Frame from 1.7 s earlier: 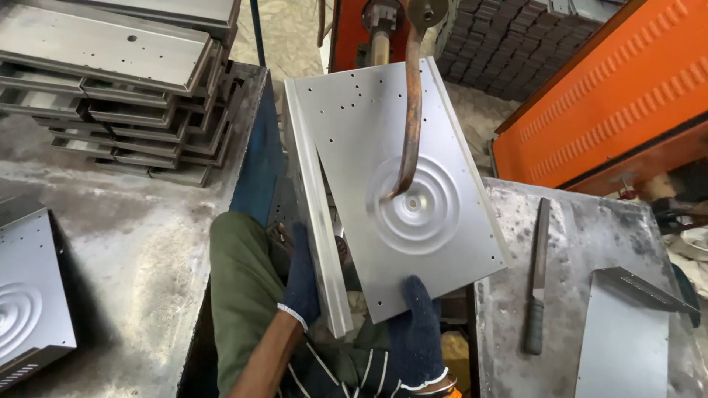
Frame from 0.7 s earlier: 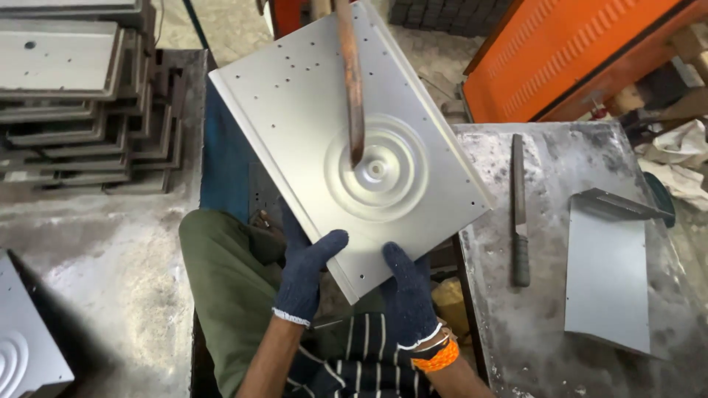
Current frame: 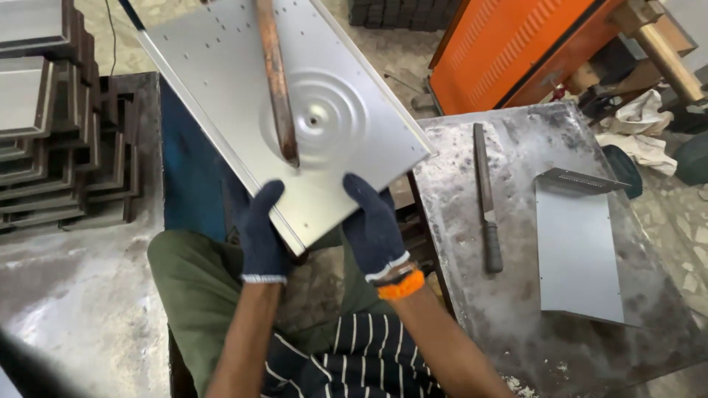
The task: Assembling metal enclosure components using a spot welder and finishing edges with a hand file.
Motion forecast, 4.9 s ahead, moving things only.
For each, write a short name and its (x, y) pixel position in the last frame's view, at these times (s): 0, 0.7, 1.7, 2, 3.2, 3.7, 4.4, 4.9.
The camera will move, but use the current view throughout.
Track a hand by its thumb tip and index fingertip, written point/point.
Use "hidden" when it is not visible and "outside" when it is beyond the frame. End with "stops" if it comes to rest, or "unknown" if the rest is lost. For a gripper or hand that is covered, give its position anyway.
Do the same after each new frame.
metal enclosure body with embossed rings: (290, 105) (284, 63) (305, 60) (306, 63) (283, 119) (312, 123) (282, 133) (344, 125)
left hand: (277, 189)/(228, 155) (260, 137)/(222, 108) (273, 125)/(234, 94) (274, 130)/(235, 100) (329, 204)/(261, 201) (336, 203)/(276, 195) (144, 175)/(113, 178) (209, 159)/(204, 142)
right hand: (355, 189)/(357, 170) (332, 133)/(330, 118) (348, 132)/(345, 119) (345, 131)/(347, 114) (378, 160)/(370, 138) (392, 166)/(387, 141) (383, 160)/(375, 125) (461, 150)/(452, 143)

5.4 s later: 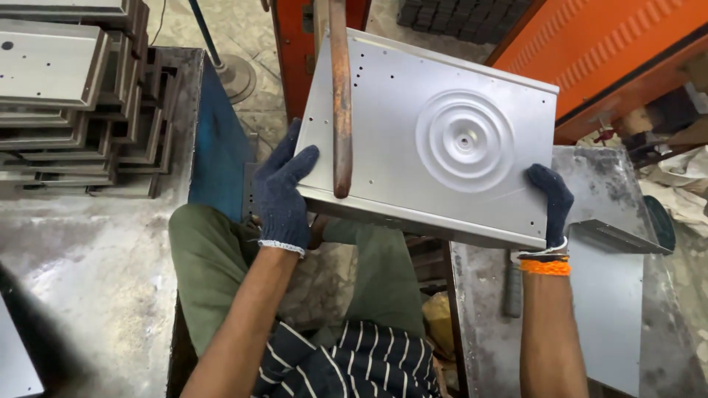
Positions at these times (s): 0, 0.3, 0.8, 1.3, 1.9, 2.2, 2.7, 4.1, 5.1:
metal enclosure body with embossed rings: (429, 138) (435, 134) (436, 133) (447, 133) (450, 123) (449, 120) (402, 115) (319, 118) (274, 131)
left hand: (313, 153)/(301, 122) (313, 157)/(301, 125) (315, 159)/(302, 129) (316, 170)/(308, 136) (382, 214)/(321, 138) (376, 208)/(320, 134) (328, 208)/(290, 145) (239, 205)/(207, 154) (185, 219)/(155, 182)
right hand: (543, 182)/(535, 173) (533, 182)/(535, 171) (543, 178)/(541, 168) (557, 167)/(550, 158) (554, 153)/(547, 145) (539, 142)/(530, 135) (522, 142)/(514, 137) (446, 126)/(434, 121) (388, 140)/(374, 121)

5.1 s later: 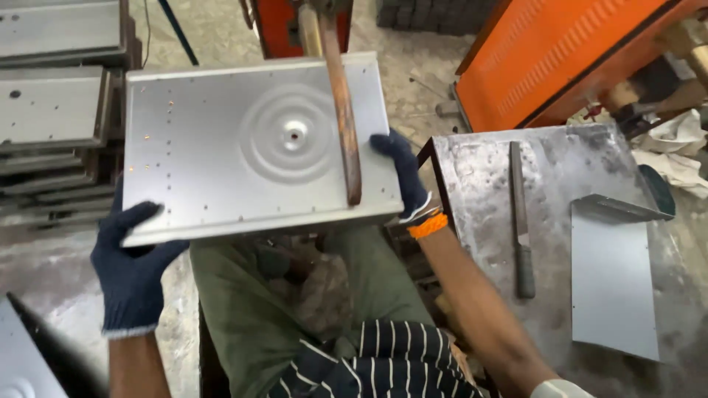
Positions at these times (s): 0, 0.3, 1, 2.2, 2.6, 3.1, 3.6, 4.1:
metal enclosure body with embossed rings: (260, 146) (238, 143) (298, 143) (375, 182) (374, 195) (392, 188) stops
left hand: (185, 241)/(152, 210) (162, 245)/(125, 216) (140, 220)/(144, 186) (309, 173)/(299, 167) (291, 151)/(302, 161) (302, 139)/(317, 146) (307, 139)/(321, 138) (310, 140)/(324, 146)
right hand: (372, 140)/(358, 123) (366, 130)/(349, 125) (427, 154)/(425, 141) (458, 168)/(453, 153) (352, 160)/(380, 178) (360, 150)/(398, 174) stops

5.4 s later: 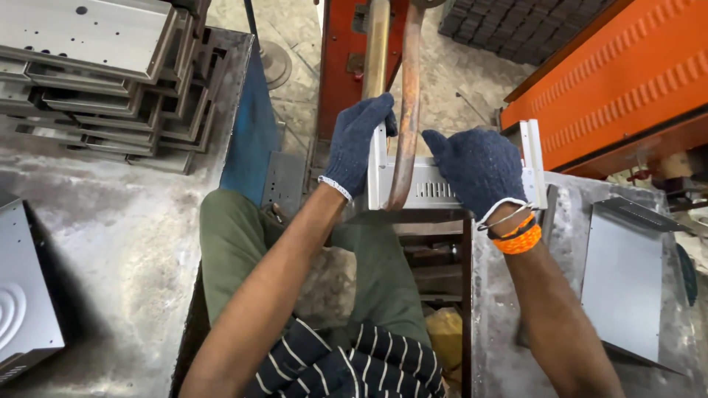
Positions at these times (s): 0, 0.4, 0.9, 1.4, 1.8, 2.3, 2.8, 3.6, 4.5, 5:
metal enclosure body with embossed rings: (448, 179) (449, 179) (450, 185) (451, 187) (448, 203) (443, 235) (358, 249) (282, 232) (311, 167) (309, 162)
left hand: (386, 103)/(393, 122) (383, 102)/(390, 124) (383, 107)/(392, 124) (381, 117)/(388, 135) (375, 135)/(385, 147) (356, 150)/(370, 167) (196, 216)/(238, 211) (340, 193)/(313, 232) (392, 162)/(368, 169) (394, 151)/(363, 162)
right hand: (429, 138)/(454, 167) (431, 135)/(454, 168) (427, 143)/(453, 172) (428, 146)/(456, 176) (422, 164)/(445, 191) (431, 208)/(428, 195) (514, 245)/(502, 219) (452, 218)/(438, 194) (403, 160)/(412, 143) (419, 148)/(409, 155)

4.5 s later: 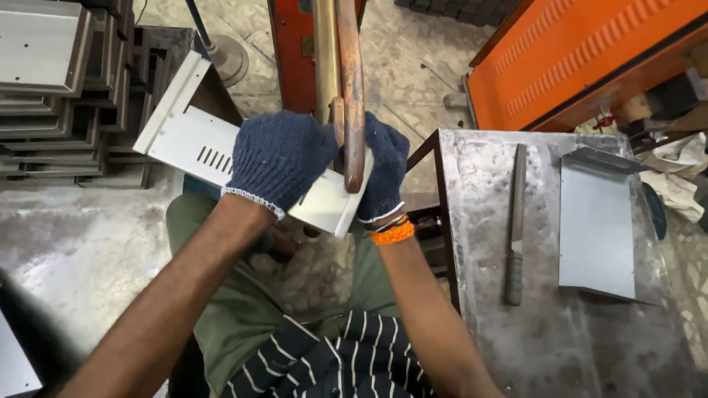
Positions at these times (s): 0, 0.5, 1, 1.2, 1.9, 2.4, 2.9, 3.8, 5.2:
metal enclosure body with embossed rings: (249, 155) (247, 152) (249, 153) (255, 157) (258, 134) (262, 134) (262, 132) (265, 135) (314, 300)
left hand: (335, 139)/(313, 149) (335, 127)/(306, 143) (335, 129)/(311, 146) (337, 133)/(310, 148) (343, 100)/(317, 114) (346, 101)/(321, 116) (340, 117)/(326, 121) (345, 118)/(319, 135) (383, 232)/(356, 270)
right hand: (346, 136)/(352, 116) (364, 121)/(355, 130) (359, 135)/(364, 115) (363, 137)/(361, 123) (367, 102)/(361, 94) (377, 98)/(366, 102) (367, 113)/(364, 101) (365, 124)/(366, 108) (435, 175)/(396, 220)

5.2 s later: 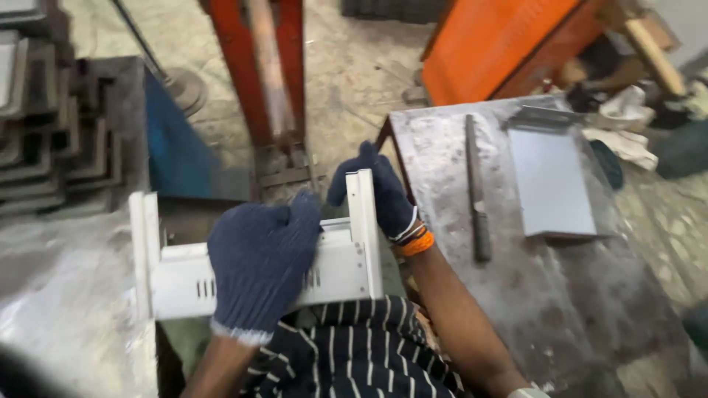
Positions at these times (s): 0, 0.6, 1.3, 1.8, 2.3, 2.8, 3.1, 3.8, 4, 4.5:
metal enclosure body with embossed rings: (257, 260) (540, 316) (626, 316) (622, 252) (604, 264) (600, 276) (604, 274) (639, 300) stops
plain grey metal cover with bent ends: (550, 175) (550, 175) (550, 175) (550, 175) (550, 175) (558, 156) (560, 141) (565, 178) (572, 214) (597, 256)
left hand: (313, 195)/(302, 237) (652, 281)/(602, 321) (556, 290)/(548, 250) (531, 256)/(533, 240) (473, 243)/(481, 231) (513, 269)/(540, 241) (516, 273)/(524, 257) (481, 129)/(470, 131) (539, 166)/(528, 166) (556, 176)/(548, 199)
right hand: (365, 146)/(340, 193) (705, 283)/(668, 306) (607, 298)/(606, 314) (580, 250)/(576, 271) (553, 265)/(548, 283) (511, 187)/(510, 190) (515, 150)/(516, 151) outside/(698, 193) (677, 251)/(668, 236) (679, 312)/(649, 308)

